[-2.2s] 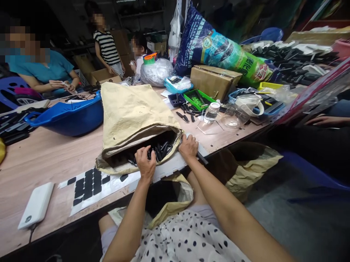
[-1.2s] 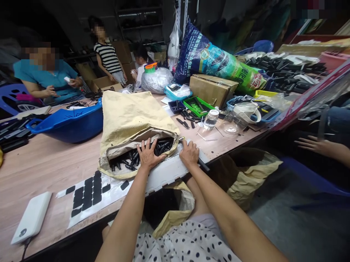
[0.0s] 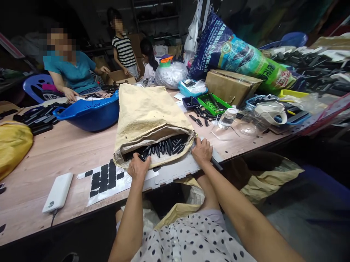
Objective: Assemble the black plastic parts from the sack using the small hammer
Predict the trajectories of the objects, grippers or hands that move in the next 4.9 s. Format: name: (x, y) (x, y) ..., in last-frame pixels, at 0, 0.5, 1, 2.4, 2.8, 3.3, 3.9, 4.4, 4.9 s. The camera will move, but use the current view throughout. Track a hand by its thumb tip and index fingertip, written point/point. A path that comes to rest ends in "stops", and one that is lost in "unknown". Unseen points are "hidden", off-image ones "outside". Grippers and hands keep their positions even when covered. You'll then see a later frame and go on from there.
small hammer: (207, 154) (203, 148) (192, 171) (201, 158) (214, 161) (212, 159) (210, 158) (211, 154) (180, 179)
black plastic part: (140, 157) (153, 169) (163, 172) (162, 173) (163, 179) hidden hidden hidden hidden
black plastic part: hidden hidden hidden hidden hidden hidden (139, 160) (161, 171) (161, 170)
left hand: (147, 156)/(140, 155) (154, 168)/(152, 166) (163, 175)/(162, 172) (162, 174)/(162, 172) (166, 180)/(165, 179) (172, 191)/(174, 188) (142, 161)/(141, 160) (162, 173)/(162, 168) (163, 172)/(164, 169)
right hand: (196, 145)/(196, 139) (200, 145)/(198, 141) (188, 172)/(184, 169) (199, 159)/(195, 150) (208, 154)/(204, 148) (206, 155)/(203, 148) (204, 153)/(203, 147) (209, 154)/(206, 145) (175, 176)/(166, 167)

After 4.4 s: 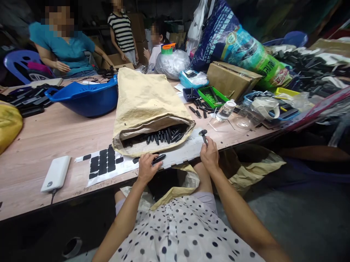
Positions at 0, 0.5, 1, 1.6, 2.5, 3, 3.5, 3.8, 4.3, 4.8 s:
small hammer: (207, 144) (177, 165) (180, 168) (199, 143) (201, 146) stops
black plastic part: hidden hidden hidden hidden hidden hidden hidden hidden (145, 147) (163, 157)
left hand: (159, 161)/(159, 156) (160, 160)/(161, 157) (160, 160)/(161, 157) (160, 159)/(160, 157) (158, 159)/(159, 160) (135, 141)/(132, 144) (135, 142)/(137, 142) (133, 144)/(135, 143) (144, 149)/(146, 145) (161, 158)/(164, 154)
right hand: (204, 144)/(202, 136) (172, 163)/(164, 155) (174, 162)/(165, 155) (194, 139)/(190, 132) (192, 141)/(190, 137) stops

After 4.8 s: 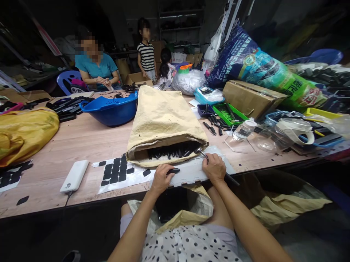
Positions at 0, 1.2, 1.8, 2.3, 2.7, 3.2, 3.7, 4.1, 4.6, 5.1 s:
small hammer: (215, 164) (190, 179) (195, 185) (227, 161) stops
black plastic part: (173, 171) (173, 170) (172, 171) (174, 170) (173, 171) (174, 183) hidden hidden hidden hidden
black plastic part: hidden hidden hidden hidden hidden hidden hidden hidden (154, 161) (171, 172)
left hand: (171, 173)/(175, 169) (175, 172)/(175, 170) (174, 172)/(174, 170) (175, 173)/(174, 170) (174, 173)/(173, 171) (178, 185)/(176, 183) (179, 195)/(179, 193) (149, 153)/(148, 155) (156, 160)/(154, 158) (173, 174)/(173, 169)
right hand: (206, 159)/(204, 155) (187, 176)/(180, 167) (188, 177)/(180, 169) (223, 159)/(219, 151) (218, 156)/(215, 149) stops

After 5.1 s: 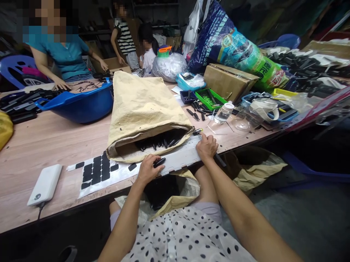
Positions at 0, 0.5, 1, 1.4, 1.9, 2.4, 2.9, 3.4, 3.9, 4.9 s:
small hammer: (209, 146) (209, 146) (185, 158) (180, 173) (183, 163) (208, 145) (208, 146) (208, 146) (209, 147) (209, 143)
left hand: (161, 165)/(161, 160) (161, 163)/(160, 158) (162, 162)/(161, 159) (163, 161)/(161, 161) (162, 162)/(162, 160) (161, 162)/(160, 162) (171, 195)/(172, 191) (154, 142)/(153, 142) (155, 144)/(152, 146) (162, 163)/(161, 161)
right hand: (201, 141)/(200, 134) (202, 140)/(200, 134) (184, 157)/(178, 149) (171, 167)/(162, 161) (181, 160)/(174, 153) (204, 140)/(200, 135) (201, 140)/(199, 135) (201, 141)/(199, 135) (200, 141)/(200, 135) (207, 143)/(205, 136)

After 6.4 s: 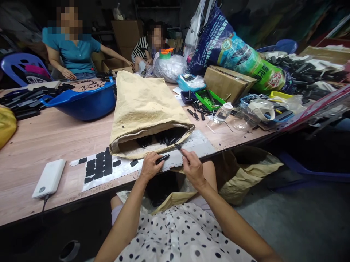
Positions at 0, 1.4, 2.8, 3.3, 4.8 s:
small hammer: (186, 158) (205, 147) (180, 170) (191, 151) (204, 144)
left hand: (162, 161)/(164, 158) (143, 138)/(142, 139) (161, 159)/(162, 156) (160, 159)/(161, 157) (164, 142)/(162, 142)
right hand: (185, 157)/(178, 148) (198, 141)/(197, 134) (173, 163)/(165, 156) (189, 150)/(184, 141) (199, 138)/(198, 132)

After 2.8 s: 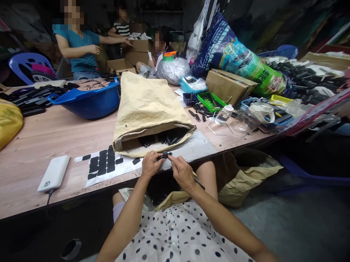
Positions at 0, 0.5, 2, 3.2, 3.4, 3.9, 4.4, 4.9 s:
small hammer: (181, 170) (192, 151) (205, 145) (176, 162) (178, 167) (181, 165) (205, 146) (205, 147)
left hand: (162, 158)/(163, 155) (162, 158)/(163, 156) (165, 141)/(163, 141) (159, 159)/(160, 156) (160, 159)/(160, 157) (160, 159)/(161, 156) (161, 157)/(161, 155) (168, 185)/(169, 180)
right hand: (174, 162)/(166, 155) (190, 149)/(185, 141) (200, 139)/(200, 133) (173, 161)/(166, 153) (170, 163)/(163, 155) (176, 159)/(169, 152) (201, 140)/(199, 135) (199, 140)/(198, 135)

